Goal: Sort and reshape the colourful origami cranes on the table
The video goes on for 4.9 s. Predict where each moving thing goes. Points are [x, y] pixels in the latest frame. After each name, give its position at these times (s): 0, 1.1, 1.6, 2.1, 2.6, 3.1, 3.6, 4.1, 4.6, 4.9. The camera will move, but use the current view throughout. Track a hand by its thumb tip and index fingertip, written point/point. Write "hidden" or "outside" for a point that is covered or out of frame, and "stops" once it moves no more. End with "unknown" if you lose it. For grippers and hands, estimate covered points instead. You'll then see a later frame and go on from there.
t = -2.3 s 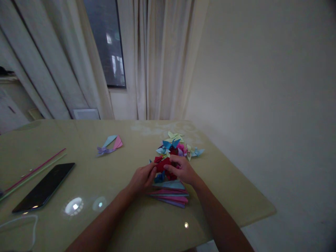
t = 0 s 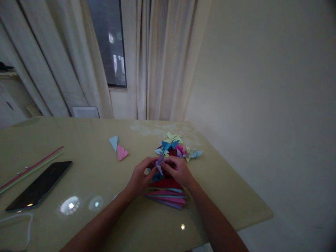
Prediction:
purple origami crane: [160, 164] [179, 150] stops
pink folded paper triangle: [122, 153] [124, 152] [123, 153] [167, 158] [172, 168] [163, 182] [158, 189] [164, 186] stops
light blue folded paper triangle: [114, 143] [114, 143] [114, 143] [114, 143] [114, 143] [114, 143] [119, 148] [119, 150] [129, 139] [165, 157]
left hand: [157, 167]/[160, 160] [121, 158]/[122, 160] [120, 157]/[122, 158] [158, 169]/[161, 167] [164, 187]/[163, 182] [125, 155]/[125, 150] [118, 156]/[119, 156] [116, 157]/[120, 160] [131, 150]/[133, 150] [159, 168]/[161, 168]
right hand: [161, 164]/[161, 165] [183, 148]/[181, 146] [177, 152]/[175, 150] [165, 161]/[161, 155] [168, 158]/[168, 164] [158, 181]/[160, 182] [155, 189]/[158, 189] [157, 175]/[159, 179] [161, 165]/[161, 170] [164, 160]/[164, 165]

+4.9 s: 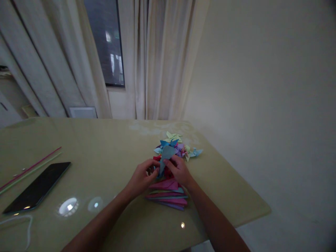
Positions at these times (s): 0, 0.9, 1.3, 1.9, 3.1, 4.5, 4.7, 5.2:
light blue folded paper triangle: [166, 156] [189, 176] [179, 179] [173, 185] hidden hidden hidden hidden
stack of folded paper triangles: [169, 195] [169, 195] [169, 195] [171, 198] [173, 184] [155, 170] [166, 190] [161, 171]
left hand: [159, 168]/[160, 167] [169, 197]/[171, 175] [166, 180]/[167, 181] [172, 204]/[168, 182] [166, 182]/[168, 179] [149, 163]/[153, 161] [162, 183]/[162, 176] [155, 169]/[159, 161]
right hand: [164, 159]/[163, 164] [185, 176]/[182, 181] [181, 174]/[184, 175] [177, 176]/[177, 173] [182, 178]/[177, 170] [161, 191]/[160, 175] [161, 192]/[158, 176] [162, 190]/[160, 181]

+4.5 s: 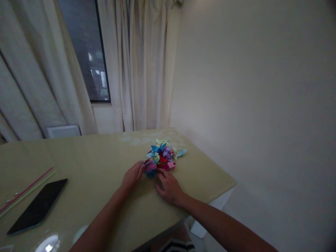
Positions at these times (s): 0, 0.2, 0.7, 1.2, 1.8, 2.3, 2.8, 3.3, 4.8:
stack of folded paper triangles: [150, 167] [160, 180] [154, 166] [158, 168] stops
left hand: [144, 166]/[146, 165] [157, 181]/[156, 175] [149, 170]/[152, 163] [150, 173]/[156, 165] [150, 174]/[156, 165] [151, 175]/[156, 166] [150, 175]/[156, 166] [150, 175]/[156, 167] [147, 174]/[154, 165]

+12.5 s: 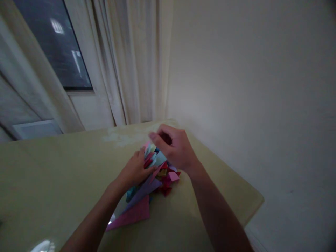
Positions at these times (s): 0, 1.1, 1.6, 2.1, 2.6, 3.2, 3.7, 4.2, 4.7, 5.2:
stack of folded paper triangles: [154, 158] [144, 145] hidden hidden hidden hidden hidden hidden hidden hidden
pile of colourful origami cranes: [162, 175] [158, 170] [156, 172] [156, 176] [153, 172] [155, 182] [155, 176] [148, 183] [146, 178] [147, 168]
left hand: [156, 167]/[148, 150] [150, 148]/[148, 143] [139, 159]/[128, 148] unknown
right hand: [149, 134]/[156, 145] [146, 140]/[147, 131] [159, 146]/[165, 139] [143, 150]/[144, 149] [156, 133]/[158, 132] [177, 165]/[181, 151] [154, 155]/[156, 147] [176, 154]/[177, 148] [159, 154]/[160, 145] [155, 136]/[158, 131]

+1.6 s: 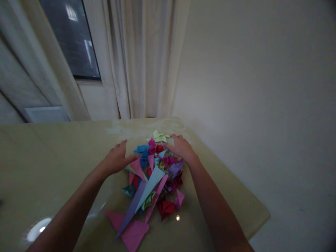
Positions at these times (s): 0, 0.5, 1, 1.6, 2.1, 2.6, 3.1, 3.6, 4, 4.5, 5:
pile of colourful origami cranes: [156, 172] [156, 176] [154, 175] [154, 182] [155, 177] [147, 183] [146, 177] [147, 165] [139, 175] [131, 174] [77, 186]
right hand: [161, 144]/[168, 137] [145, 147]/[146, 146] [161, 130]/[162, 130] [179, 166]/[184, 152] [156, 153]/[159, 146] [179, 154]/[180, 148] [161, 152]/[163, 143] [158, 134]/[162, 129] [139, 143]/[138, 141] [153, 141]/[152, 140] [120, 142]/[120, 144]

